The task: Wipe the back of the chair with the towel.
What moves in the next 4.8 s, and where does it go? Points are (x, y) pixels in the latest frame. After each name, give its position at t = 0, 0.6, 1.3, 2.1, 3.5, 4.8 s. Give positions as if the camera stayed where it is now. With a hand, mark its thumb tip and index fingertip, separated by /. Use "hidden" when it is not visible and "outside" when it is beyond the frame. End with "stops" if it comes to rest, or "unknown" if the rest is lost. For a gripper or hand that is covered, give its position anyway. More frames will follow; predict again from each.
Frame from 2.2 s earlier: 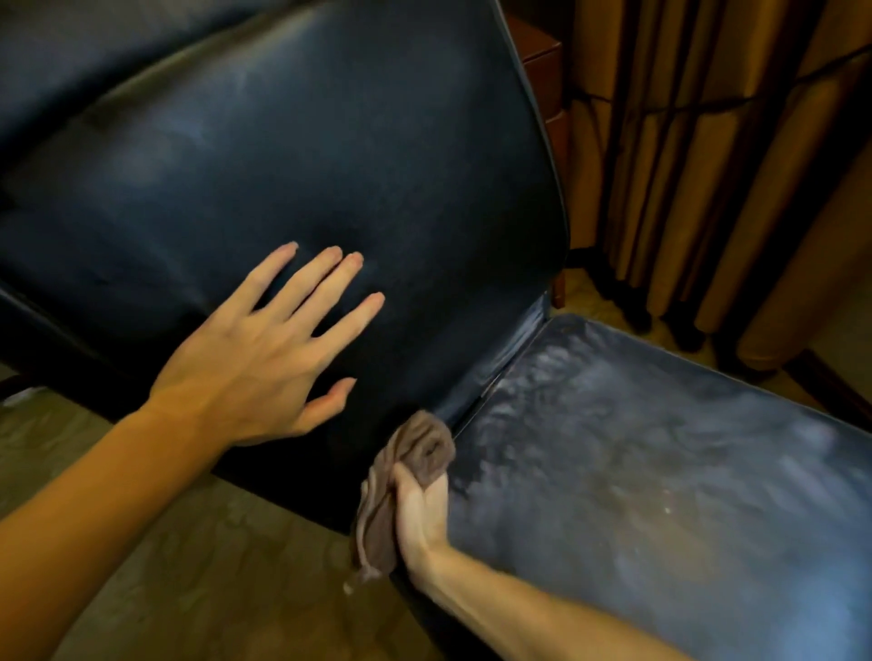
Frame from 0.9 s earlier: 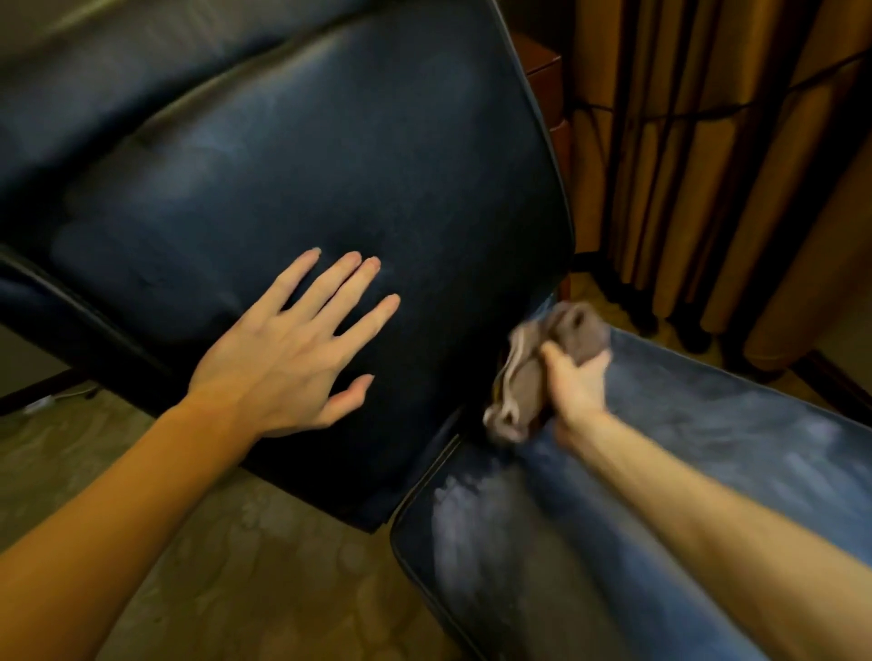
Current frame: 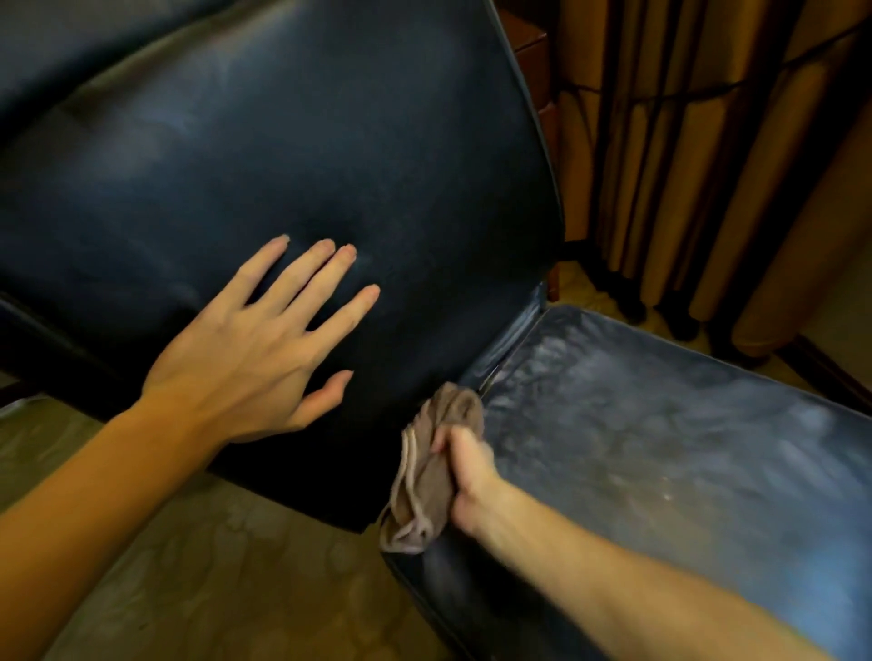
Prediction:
brown towel: (429, 463) (515, 327) (604, 235) (460, 423) (568, 270) (557, 302)
black leather swivel chair: (484, 382) (471, 394) (481, 391) (478, 379) (481, 387) (470, 377)
left hand: (344, 363)/(360, 270) (343, 357)/(361, 270) (370, 353)/(379, 262) (364, 351)/(372, 257) (368, 348)/(378, 256) (365, 342)/(378, 255)
right hand: (432, 445)/(427, 424) (517, 313)/(508, 312) (596, 228)/(612, 229) (463, 405)/(475, 387) (559, 278)/(555, 267) (549, 279)/(556, 277)

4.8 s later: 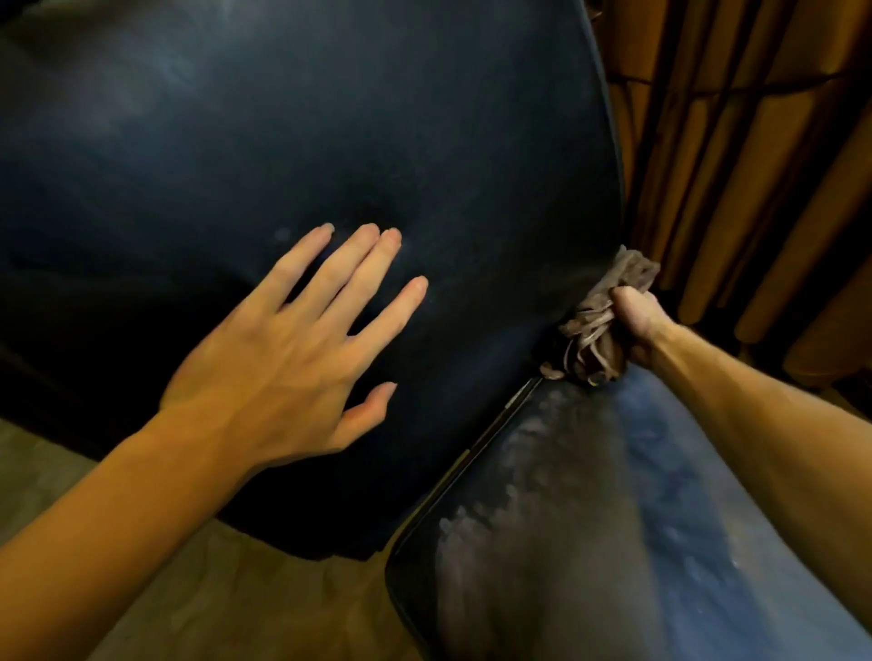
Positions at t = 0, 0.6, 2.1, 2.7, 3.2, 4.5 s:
brown towel: (602, 320) (454, 460) (373, 599) (387, 608) (422, 224) outside
black leather swivel chair: (511, 416) (519, 432) (428, 540) (461, 473) (402, 569) (360, 581)
left hand: (389, 374)/(410, 265) (396, 381)/(416, 264) (251, 484)/(242, 394) (201, 494)/(218, 384) outside outside
right hand: (596, 294)/(601, 291) (438, 454)/(452, 442) (346, 625)/(408, 564) (365, 600)/(385, 555) (367, 165)/(459, 123) outside

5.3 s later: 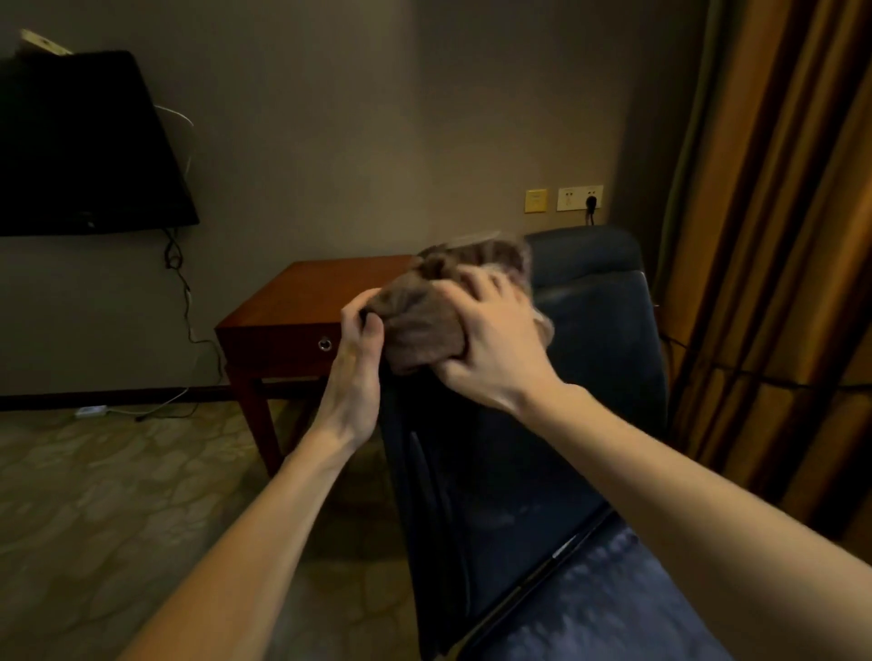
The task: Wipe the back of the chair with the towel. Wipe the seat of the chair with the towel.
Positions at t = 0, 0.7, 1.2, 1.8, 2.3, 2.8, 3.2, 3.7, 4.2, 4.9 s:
brown towel: (443, 300) (514, 446) (480, 557) (551, 475) (526, 388) (618, 596) (512, 631) outside outside outside
black leather swivel chair: (545, 566) (539, 586) (546, 567) (538, 577) (554, 582) (551, 591) (549, 581) (546, 582) (547, 587) (542, 602)
left hand: (379, 311)/(382, 293) (361, 412)/(361, 384) (364, 514)/(410, 490) (378, 516)/(393, 499) (385, 531)/(388, 510) (390, 570)/(390, 546) (400, 570)/(397, 560) (401, 566)/(389, 557) (414, 568)/(401, 557) (416, 583)/(402, 571)
right hand: (427, 347)/(429, 277) (489, 497)/(516, 419) (462, 604)/(458, 547) (542, 537)/(548, 470) (524, 439)/(536, 377) (620, 610)/(615, 569) outside/(505, 600) outside outside/(446, 657) outside

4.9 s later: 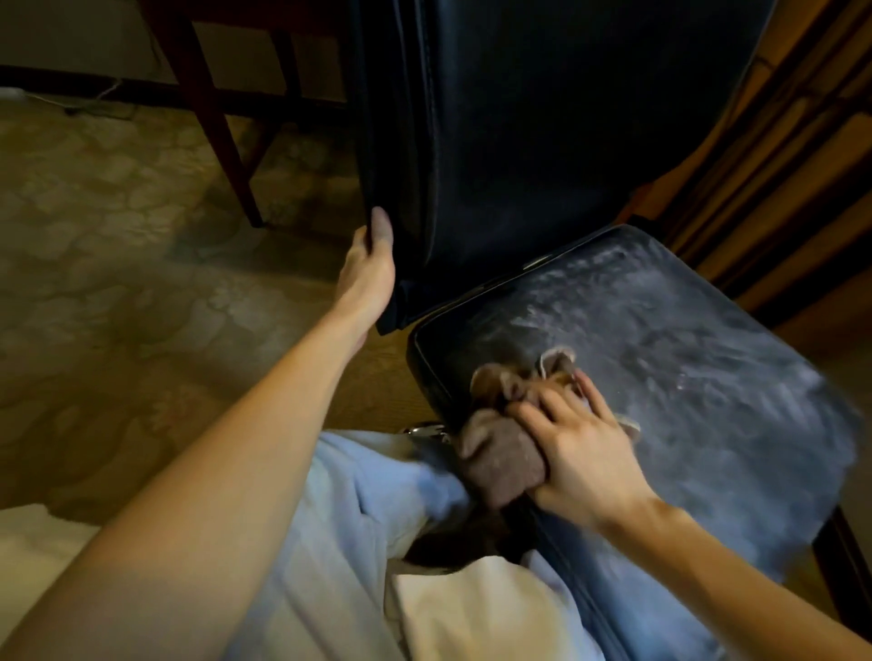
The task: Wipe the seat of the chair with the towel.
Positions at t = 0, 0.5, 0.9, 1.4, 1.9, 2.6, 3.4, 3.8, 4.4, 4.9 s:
brown towel: (518, 425) (450, 332) (444, 356) (534, 457) (518, 446) (559, 421) (508, 368) (709, 507) (509, 358) (693, 519)
black leather swivel chair: (518, 279) (519, 260) (515, 263) (492, 278) (499, 281) (518, 261) (545, 249) (544, 258) (548, 250) (555, 259)
left hand: (377, 210)/(364, 217) (387, 223)/(371, 215) (388, 235)/(377, 233) (390, 255)/(373, 259) (384, 245)/(370, 259) (422, 227)/(409, 240) (459, 238)/(431, 238) (461, 242)/(432, 236) (458, 248)/(427, 240) (461, 261)/(437, 265)
right hand: (519, 478)/(506, 416) (419, 367)/(428, 313) (402, 375)/(382, 348) (533, 554)/(496, 510) (542, 524)/(488, 479) (561, 460)/(516, 430) (477, 387)/(456, 366) (699, 558)/(669, 532) (498, 393)/(467, 361) (684, 578)/(651, 518)

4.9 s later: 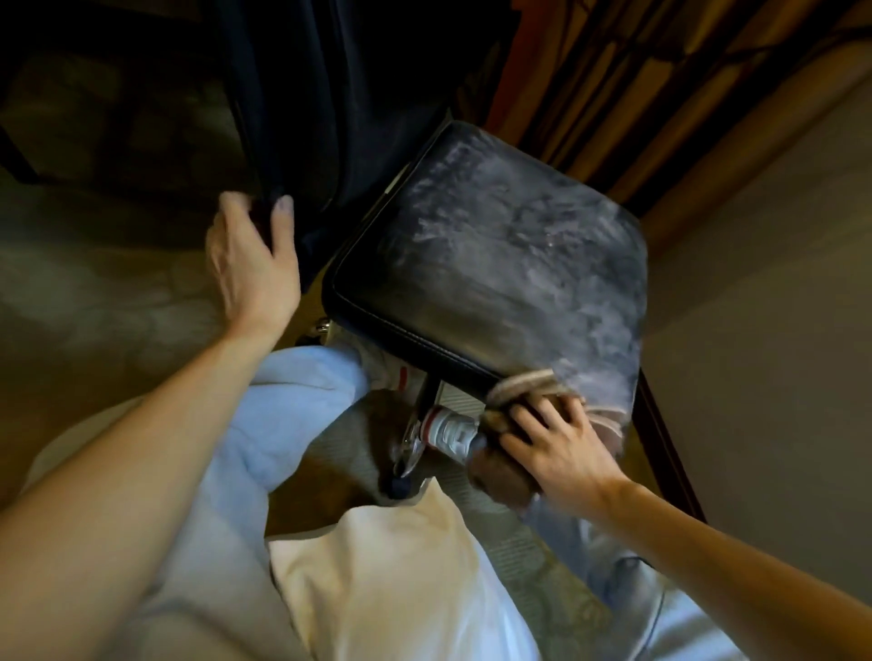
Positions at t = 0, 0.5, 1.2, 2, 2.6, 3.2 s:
brown towel: (542, 429) (484, 374) (496, 397) (544, 422) (591, 446) (601, 325)
black leather swivel chair: (391, 198) (402, 201) (413, 203) (420, 195) (410, 207) (409, 181)
left hand: (281, 204)/(258, 212) (380, 305)/(382, 338) (411, 318)/(407, 345) (398, 311)/(375, 332) (436, 345)/(426, 358) (376, 318)/(362, 322)
right hand: (538, 480)/(510, 437) (481, 418)/(452, 396) (490, 441)/(465, 414) (527, 455)/(507, 446) (586, 463)/(572, 431) (581, 347)/(635, 269)

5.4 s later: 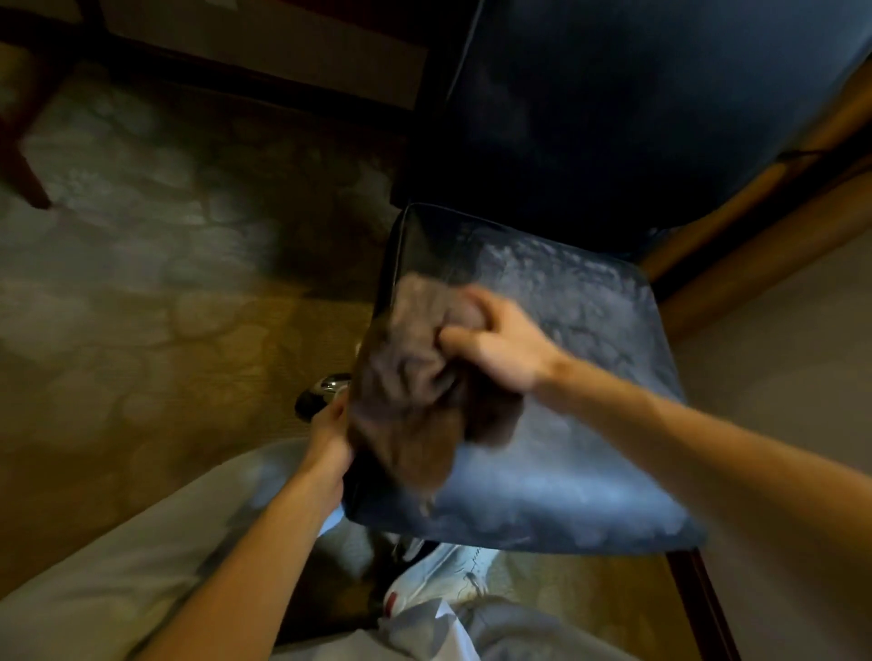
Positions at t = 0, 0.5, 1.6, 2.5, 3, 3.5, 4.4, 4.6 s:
brown towel: (422, 382) (454, 238) (495, 244) (465, 323) (448, 377) (408, 447) (404, 440) (387, 438)
left hand: (357, 388)/(381, 396) (353, 367)/(367, 369) (351, 366)/(371, 372) (344, 356)/(364, 365) (363, 360)/(384, 392) (372, 378)/(381, 396) (358, 365)/(368, 395) (354, 385)/(360, 406)
right hand: (438, 342)/(437, 316) (422, 210)/(443, 176) (477, 244)/(500, 206) (421, 334)/(441, 299) (426, 416)/(441, 328) (374, 535)/(358, 499) (386, 505)/(359, 499) (375, 524)/(347, 514)

